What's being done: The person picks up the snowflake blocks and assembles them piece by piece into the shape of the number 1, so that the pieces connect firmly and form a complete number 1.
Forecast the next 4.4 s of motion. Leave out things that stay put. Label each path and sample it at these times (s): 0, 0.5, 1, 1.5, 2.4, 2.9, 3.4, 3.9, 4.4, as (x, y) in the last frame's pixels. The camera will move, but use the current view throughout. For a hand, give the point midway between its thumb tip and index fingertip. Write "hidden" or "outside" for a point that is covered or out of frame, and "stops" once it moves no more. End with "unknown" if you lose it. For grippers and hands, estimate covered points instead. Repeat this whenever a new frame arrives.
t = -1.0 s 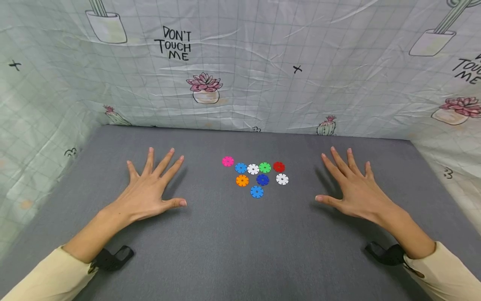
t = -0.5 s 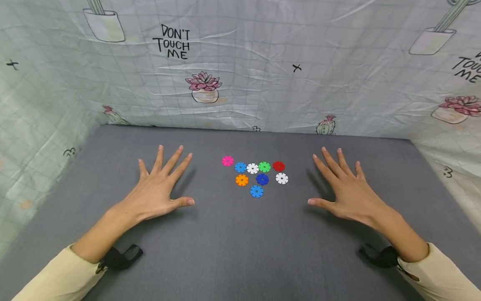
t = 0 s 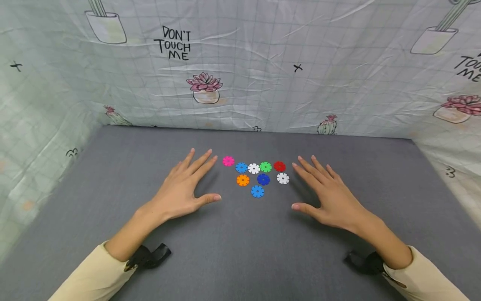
orange snowflake block: (243, 180) (243, 180) (243, 180) (243, 180) (243, 182) (241, 184) (239, 184) (238, 197) (238, 203)
light blue snowflake block: (258, 191) (258, 191) (258, 191) (258, 191) (258, 196) (258, 198) (259, 193) (256, 198) (254, 203)
left hand: (216, 178) (233, 178) (239, 178) (242, 179) (243, 182) (242, 183) (237, 184) (235, 196) (236, 202)
right hand: (293, 187) (277, 191) (267, 193) (257, 193) (255, 195) (255, 198) (256, 192) (253, 196) (252, 202)

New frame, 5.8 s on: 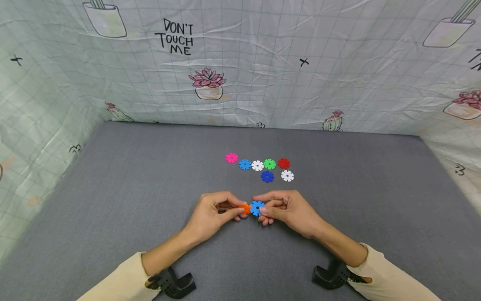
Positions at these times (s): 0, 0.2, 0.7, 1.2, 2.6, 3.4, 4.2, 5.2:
right hand: (256, 206) (256, 207) (256, 208) (257, 209) (255, 208) (255, 210) (255, 208) (269, 189)

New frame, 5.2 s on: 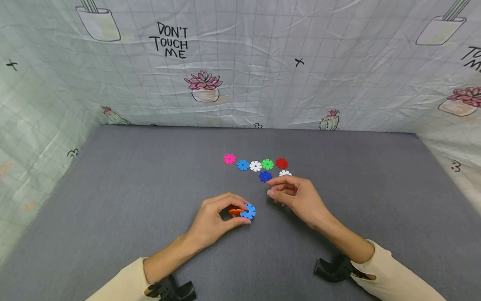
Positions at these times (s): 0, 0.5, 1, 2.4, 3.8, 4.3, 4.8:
white snowflake block: (285, 174) (285, 174) (286, 174) (278, 180) (259, 206) (258, 209) (257, 211)
right hand: (267, 190) (284, 174) (285, 175) (276, 180) (258, 206) (257, 209) (255, 212)

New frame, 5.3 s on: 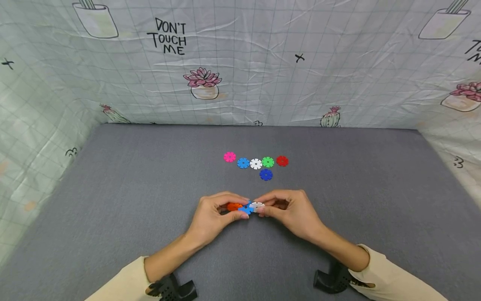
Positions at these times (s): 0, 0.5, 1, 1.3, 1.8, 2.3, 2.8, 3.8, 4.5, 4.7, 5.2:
orange snowflake block: (234, 207) (233, 204) (234, 208) (231, 211) (228, 213) (226, 214) (224, 210) (222, 206) stops
light blue snowflake block: (247, 209) (245, 205) (245, 207) (243, 209) (239, 210) (240, 215) (238, 214) (235, 211) stops
white snowflake block: (257, 207) (256, 202) (256, 204) (253, 207) (249, 211) (249, 212) (248, 209) (244, 206) stops
left hand: (247, 210) (245, 207) (247, 209) (248, 209) (248, 209) (248, 211) (246, 207) (242, 203) stops
right hand: (255, 208) (258, 203) (257, 205) (255, 207) (253, 210) (256, 213) (264, 195) (265, 176) (264, 179) (263, 179) (259, 181)

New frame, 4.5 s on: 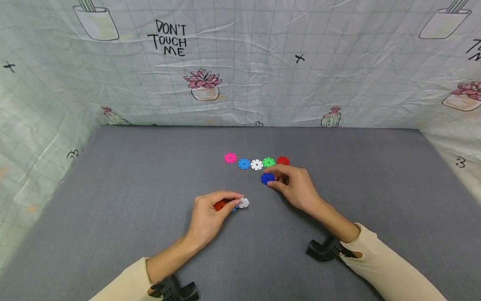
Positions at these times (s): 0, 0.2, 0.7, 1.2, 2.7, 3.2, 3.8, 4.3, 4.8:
white snowflake block: (243, 202) (243, 203) (244, 203) (243, 203) (244, 209) (243, 210) (243, 213) (243, 208) (244, 206)
dark blue snowflake block: (268, 179) (268, 180) (263, 181) (257, 200) (255, 209) (254, 210) (252, 213) (253, 208) (252, 207)
left hand: (241, 201) (240, 201) (241, 202) (241, 201) (242, 206) stops
right hand: (265, 180) (264, 180) (260, 182) (255, 200) (252, 209) (252, 210) (250, 212) (251, 207) (253, 203)

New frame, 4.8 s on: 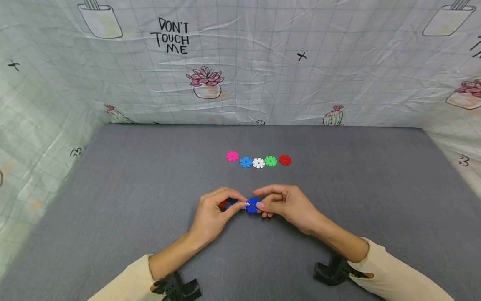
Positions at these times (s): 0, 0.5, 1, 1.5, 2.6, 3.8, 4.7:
red snowflake block: (285, 160) (285, 160) (285, 160) (285, 160) (284, 160) (289, 161) (273, 186)
right hand: (255, 201) (254, 202) (253, 205) (257, 199) (283, 158) (285, 159) (273, 188)

